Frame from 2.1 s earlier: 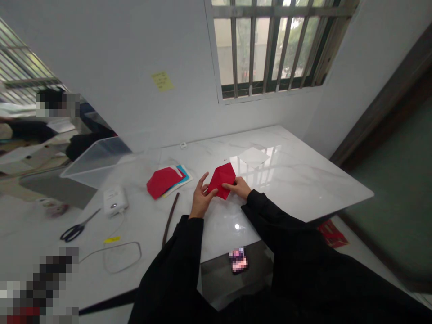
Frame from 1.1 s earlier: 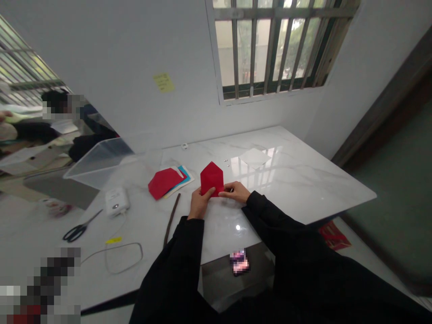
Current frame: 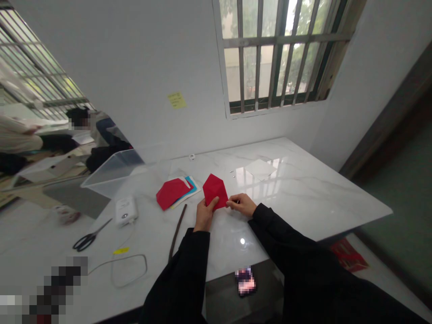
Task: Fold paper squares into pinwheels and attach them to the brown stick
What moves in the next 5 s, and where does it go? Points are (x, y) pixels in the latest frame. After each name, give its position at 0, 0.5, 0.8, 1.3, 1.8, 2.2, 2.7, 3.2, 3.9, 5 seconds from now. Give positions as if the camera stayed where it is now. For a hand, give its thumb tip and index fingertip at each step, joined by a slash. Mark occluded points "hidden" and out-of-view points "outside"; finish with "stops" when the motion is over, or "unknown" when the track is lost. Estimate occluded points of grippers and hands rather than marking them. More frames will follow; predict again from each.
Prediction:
red folded paper: (215, 191) (217, 191) (217, 191) (225, 193) (230, 188) (230, 190) (230, 192) (230, 195) (226, 195) (223, 198)
left hand: (218, 197)/(218, 195) (219, 197)/(219, 194) (220, 197)/(219, 195) (227, 201)/(226, 199) (222, 196)/(221, 203) (220, 196)/(219, 202) (225, 200)/(225, 197) (228, 201)/(226, 199) (224, 197)/(222, 196) (223, 199)/(222, 198)
right hand: (226, 203)/(228, 208) (225, 206)/(232, 210) (225, 205)/(229, 210) (226, 203)/(226, 203) (230, 195)/(229, 194) (230, 197)/(229, 197) (229, 200)/(228, 196) (230, 197)/(231, 195) (232, 192)/(232, 188) (238, 186)/(232, 193)

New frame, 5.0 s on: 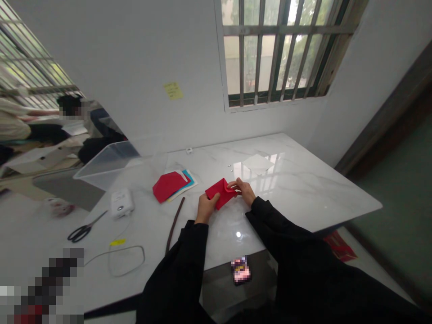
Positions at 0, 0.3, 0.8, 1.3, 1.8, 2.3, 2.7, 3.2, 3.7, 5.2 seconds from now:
right hand: (234, 180)/(228, 187) (227, 190)/(226, 187) (227, 189)/(227, 193) (227, 189)/(227, 192) (227, 190)/(226, 191) (226, 193)/(225, 193) (225, 193)/(226, 195) (225, 193)/(225, 194) (225, 192)/(225, 193) (226, 189)/(229, 201)

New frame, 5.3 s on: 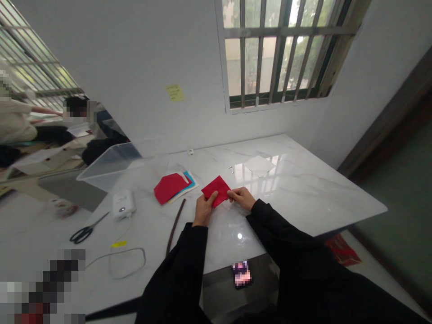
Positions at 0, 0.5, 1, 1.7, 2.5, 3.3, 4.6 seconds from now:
red folded paper: (216, 191) (217, 189) (217, 189) (219, 190) (223, 195) (221, 199) (224, 200)
left hand: (218, 192)/(218, 191) (217, 191)/(218, 189) (218, 191)/(218, 189) (220, 192)/(220, 195) (225, 196)/(224, 195) (222, 198)/(222, 197) (224, 200)/(224, 199)
right hand: (227, 191)/(230, 202) (218, 202)/(222, 206) (216, 206)/(220, 208) (221, 195)/(225, 207) (225, 192)/(224, 195) (227, 190)/(225, 195) (241, 187)/(243, 188)

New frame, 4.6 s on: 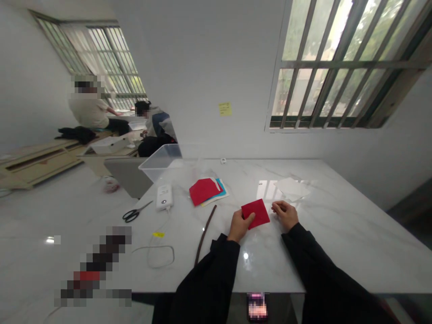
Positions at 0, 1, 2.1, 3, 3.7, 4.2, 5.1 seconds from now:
small metal pin: (273, 210) (274, 206) (259, 212) (259, 212) hidden hidden hidden
right hand: (273, 204)/(273, 205) (275, 199)/(274, 201) (259, 213)/(257, 213) (259, 212)/(259, 212) (261, 212)/(265, 195) (260, 211)/(261, 209) (260, 211)/(261, 210)

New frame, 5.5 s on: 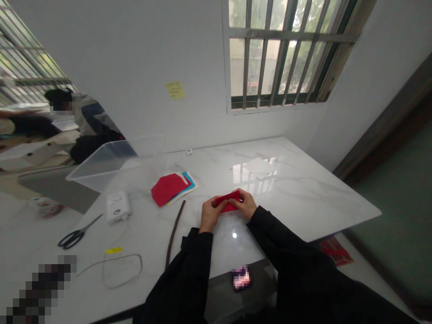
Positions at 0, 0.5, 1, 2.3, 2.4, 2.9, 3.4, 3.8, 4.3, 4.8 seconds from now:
red folded paper: (228, 201) (228, 202) (228, 203) (229, 204) (229, 204) (230, 201) (227, 205) (227, 208) (226, 213) (226, 217)
brown stick: (173, 232) (173, 232) (173, 232) (173, 232) (173, 232) (173, 232) (175, 223) (199, 248) stops
left hand: (228, 201)/(227, 198) (228, 201)/(227, 198) (228, 201)/(226, 198) (228, 201)/(227, 199) (227, 201)/(227, 198) (226, 200)/(225, 198) (182, 210)/(182, 205) (210, 211)/(208, 201) (215, 223)/(217, 210) (218, 227)/(220, 214)
right hand: (229, 200)/(230, 197) (229, 200)/(230, 198) (229, 200)/(230, 199) (229, 201)/(230, 200) (229, 200)/(231, 199) (229, 200)/(229, 198) (227, 205)/(227, 202) (226, 208)/(226, 205) (225, 212)/(226, 212) (224, 214)/(224, 214)

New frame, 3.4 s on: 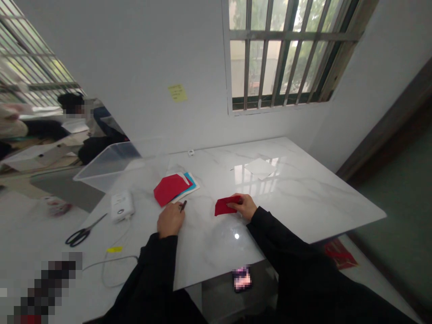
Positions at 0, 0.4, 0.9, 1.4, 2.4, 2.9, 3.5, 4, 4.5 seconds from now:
red folded paper: (227, 205) (227, 209) (226, 214) (226, 217) (222, 213) (226, 193) (227, 189) stops
brown stick: (176, 223) (199, 248) (199, 252) (200, 251) (201, 253) (206, 250) (208, 244) stops
left hand: (184, 210)/(183, 205) (211, 212)/(209, 201) (216, 223)/(218, 211) (218, 227)/(220, 214) (218, 228)/(220, 218) (219, 216)/(220, 209) (219, 210)/(219, 203) stops
right hand: (227, 205)/(228, 202) (227, 209)/(227, 206) (226, 212)/(226, 212) (224, 215)/(225, 215) (225, 215)/(225, 208) (236, 195)/(237, 186) (237, 192)/(236, 196) (239, 191)/(238, 189) (238, 193)/(241, 206)

